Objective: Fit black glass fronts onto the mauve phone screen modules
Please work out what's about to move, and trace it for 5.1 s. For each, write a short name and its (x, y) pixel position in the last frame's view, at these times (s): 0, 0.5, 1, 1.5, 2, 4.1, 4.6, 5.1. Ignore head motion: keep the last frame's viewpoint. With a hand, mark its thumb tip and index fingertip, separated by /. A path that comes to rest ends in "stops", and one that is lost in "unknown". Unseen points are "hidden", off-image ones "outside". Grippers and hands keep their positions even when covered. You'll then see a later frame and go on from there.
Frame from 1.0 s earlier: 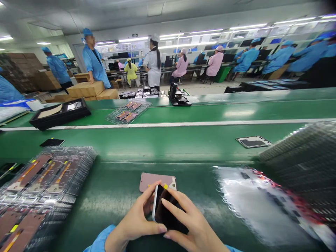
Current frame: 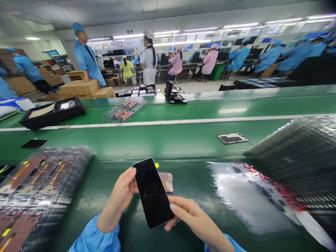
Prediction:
phone with black screen and silver frame: (153, 193) (163, 176) (164, 175) (161, 178) (164, 174) (89, 144) stops
mauve-backed screen module with orange flex cable: hidden hidden hidden hidden hidden (20, 173) (144, 187) (162, 191)
left hand: (138, 168)/(146, 167) (164, 206)/(156, 215) (161, 197)/(154, 213) (153, 181)/(159, 176) (155, 166)/(154, 157) (18, 169)/(8, 171) (141, 178)/(146, 171) (159, 189)/(162, 181)
right hand: (170, 203)/(157, 202) (177, 194)/(167, 189) (179, 190)/(167, 190) (173, 195)/(164, 191) (174, 195)/(170, 181) unknown

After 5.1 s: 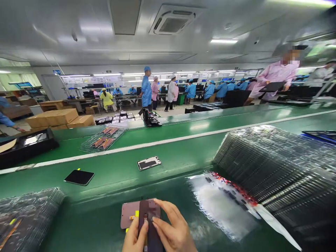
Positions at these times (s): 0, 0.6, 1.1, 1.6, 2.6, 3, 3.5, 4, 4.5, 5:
mauve-backed screen module with orange flex cable: (150, 224) (162, 245) (154, 239) (145, 224) (174, 222) (180, 209) (182, 212) (170, 222) (156, 237) (154, 239)
silver and black phone frame: (149, 163) (149, 163) (149, 163) (149, 163) (149, 163) (113, 171) (103, 180) (140, 238) (137, 245) (132, 235)
left hand: (147, 222)/(150, 213) (162, 243)/(166, 242) (149, 217)/(158, 223) (143, 198)/(142, 200) (159, 191)/(164, 200) (109, 167)/(107, 164) (93, 176)/(87, 170) (124, 248)/(130, 205) outside/(141, 211) outside/(142, 210)
right hand: (161, 223)/(153, 222) (165, 218)/(159, 220) (157, 242)/(150, 243) outside (175, 202)/(157, 219) (184, 191)/(166, 205) (183, 191)/(163, 200) (177, 246)/(165, 208) outside/(153, 223) outside/(148, 227)

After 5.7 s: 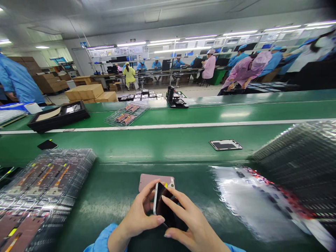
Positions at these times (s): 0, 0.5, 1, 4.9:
mauve-backed screen module with orange flex cable: (169, 207) (173, 207) (173, 200) (82, 144)
silver and black phone frame: (160, 208) (162, 208) (165, 202) hidden
left hand: (163, 222)/(160, 182) (163, 229)/(161, 183) (156, 199)/(162, 181) (165, 197)/(168, 193)
right hand: (167, 232)/(163, 198) (168, 232)/(163, 199) (165, 230)/(167, 190) (177, 210)/(168, 208)

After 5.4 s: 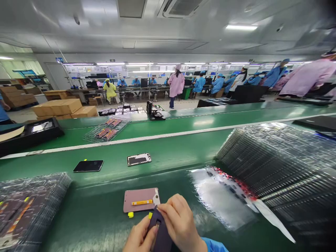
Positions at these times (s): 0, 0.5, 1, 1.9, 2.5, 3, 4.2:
mauve-backed screen module with orange flex cable: (160, 231) (153, 219) (139, 210) (170, 215) (178, 199) (179, 199) (153, 223)
silver and black phone frame: (139, 160) (139, 160) (139, 160) (139, 160) (107, 165) hidden (139, 219)
left hand: (158, 227)/(161, 231) (149, 206)/(155, 208) (139, 188)/(137, 190) (155, 187)/(163, 199) (108, 166)/(102, 159) unknown
right hand: (164, 208)/(159, 211) (151, 228)/(149, 231) (222, 233)/(209, 234) (177, 195)/(156, 215) (183, 182)/(164, 194) (183, 181)/(162, 188) outside/(148, 215)

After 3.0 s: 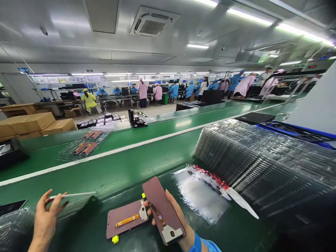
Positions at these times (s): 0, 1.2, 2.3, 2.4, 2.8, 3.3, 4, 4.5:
mauve-backed screen module with orange flex cable: (163, 210) (133, 247) (133, 251) (133, 250) (134, 250) (133, 246) (130, 238) (139, 204)
silver and black phone frame: hidden outside outside outside (111, 250) (112, 241) (116, 232) (128, 204)
right hand: (165, 190)/(147, 201) outside/(132, 239) outside/(130, 241) outside/(129, 242) outside/(129, 244) outside/(128, 239) (151, 242)/(140, 243) (155, 217)/(148, 214)

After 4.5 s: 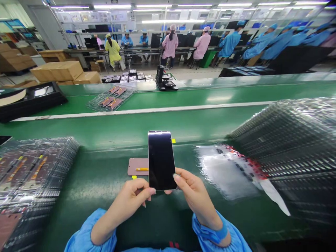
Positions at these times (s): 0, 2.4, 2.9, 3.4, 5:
mauve-backed screen module with orange flex cable: (162, 160) (78, 142) stops
mauve-backed screen module with orange flex cable: hidden hidden hidden (151, 188) (141, 177)

